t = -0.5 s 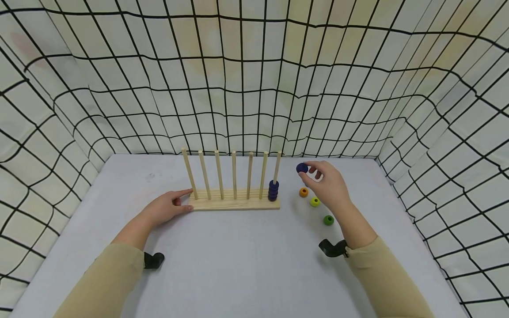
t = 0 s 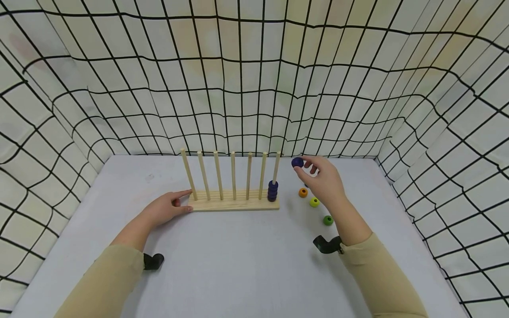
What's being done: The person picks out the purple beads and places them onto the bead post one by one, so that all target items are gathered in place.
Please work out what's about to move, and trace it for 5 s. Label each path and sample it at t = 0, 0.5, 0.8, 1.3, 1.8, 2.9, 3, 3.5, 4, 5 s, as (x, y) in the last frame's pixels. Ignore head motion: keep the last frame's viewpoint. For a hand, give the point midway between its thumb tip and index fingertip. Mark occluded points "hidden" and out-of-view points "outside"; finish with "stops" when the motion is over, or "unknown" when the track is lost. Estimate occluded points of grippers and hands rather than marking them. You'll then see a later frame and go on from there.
purple wooden bead: (297, 163) (293, 157) (287, 153) (283, 151) (281, 150) (279, 154) (279, 154) (279, 154) (274, 180) (274, 180)
right hand: (286, 164) (282, 158) (277, 154) (272, 153) (270, 152) (268, 154) (268, 154) (268, 155) (270, 153) (280, 154)

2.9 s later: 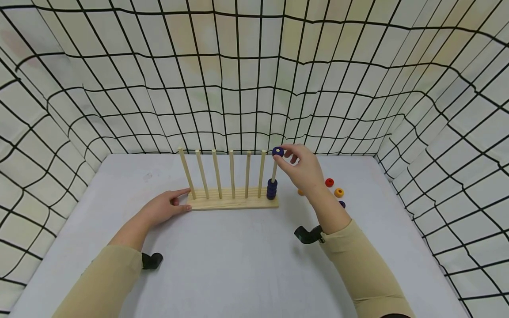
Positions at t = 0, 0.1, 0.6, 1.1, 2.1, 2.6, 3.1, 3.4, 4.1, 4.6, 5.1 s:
purple wooden bead: (278, 152) (278, 152) (278, 152) (273, 178) stops
right hand: (267, 153) (267, 153) (267, 153) (269, 152) (279, 152) (287, 154) (295, 158) (300, 162) (311, 178) (318, 189) (323, 196)

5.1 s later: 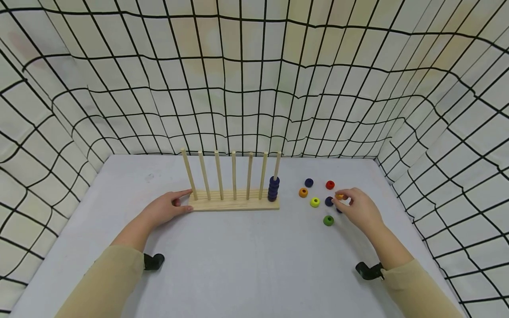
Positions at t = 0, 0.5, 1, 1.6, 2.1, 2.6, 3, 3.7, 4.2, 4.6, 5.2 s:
purple wooden bead: (339, 210) (339, 210) (339, 210) (341, 207) (341, 207) (342, 207) (341, 203) (338, 197) (334, 194) (331, 192) (325, 189)
right hand: (324, 198) (328, 203) (330, 206) (330, 208) (331, 209) (331, 208) (330, 204) (327, 199) (324, 197) (321, 195) (315, 191)

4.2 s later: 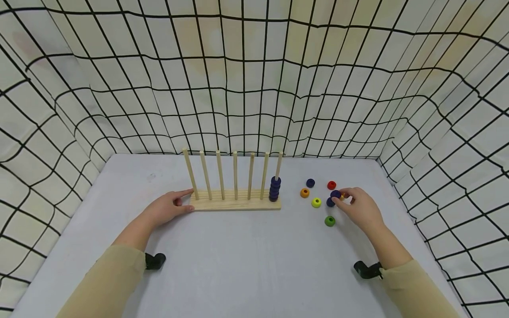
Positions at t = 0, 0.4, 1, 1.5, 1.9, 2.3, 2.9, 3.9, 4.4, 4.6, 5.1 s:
purple wooden bead: (336, 194) (333, 193) (326, 189) (323, 186) (321, 183) (319, 180) (315, 177) (310, 172) (307, 171) (305, 170) (301, 165)
right hand: (326, 197) (322, 195) (317, 191) (313, 188) (310, 185) (308, 182) (305, 178) (300, 173) (296, 172) (294, 171) (290, 166)

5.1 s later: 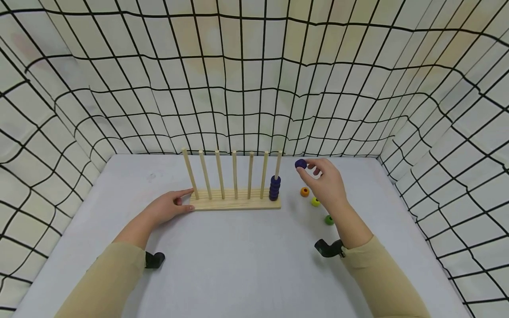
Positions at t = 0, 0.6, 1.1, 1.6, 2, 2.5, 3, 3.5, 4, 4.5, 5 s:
purple wooden bead: (301, 164) (295, 158) (289, 153) (286, 150) (284, 150) (283, 150) (280, 150) stops
right hand: (290, 165) (284, 160) (278, 155) (276, 153) (274, 152) (273, 151) (270, 151) stops

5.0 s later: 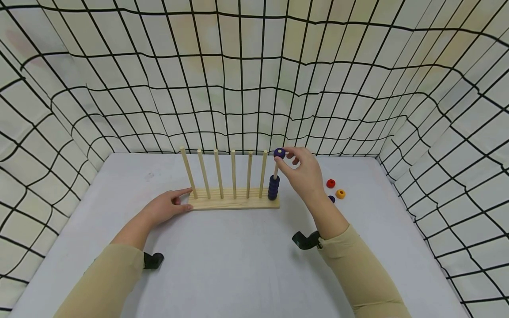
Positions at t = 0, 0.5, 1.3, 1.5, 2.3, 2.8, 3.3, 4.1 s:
purple wooden bead: (279, 153) (275, 174) stops
right hand: (269, 154) (271, 154) (275, 153) (276, 154) (288, 157) (294, 160) (300, 165) (312, 175)

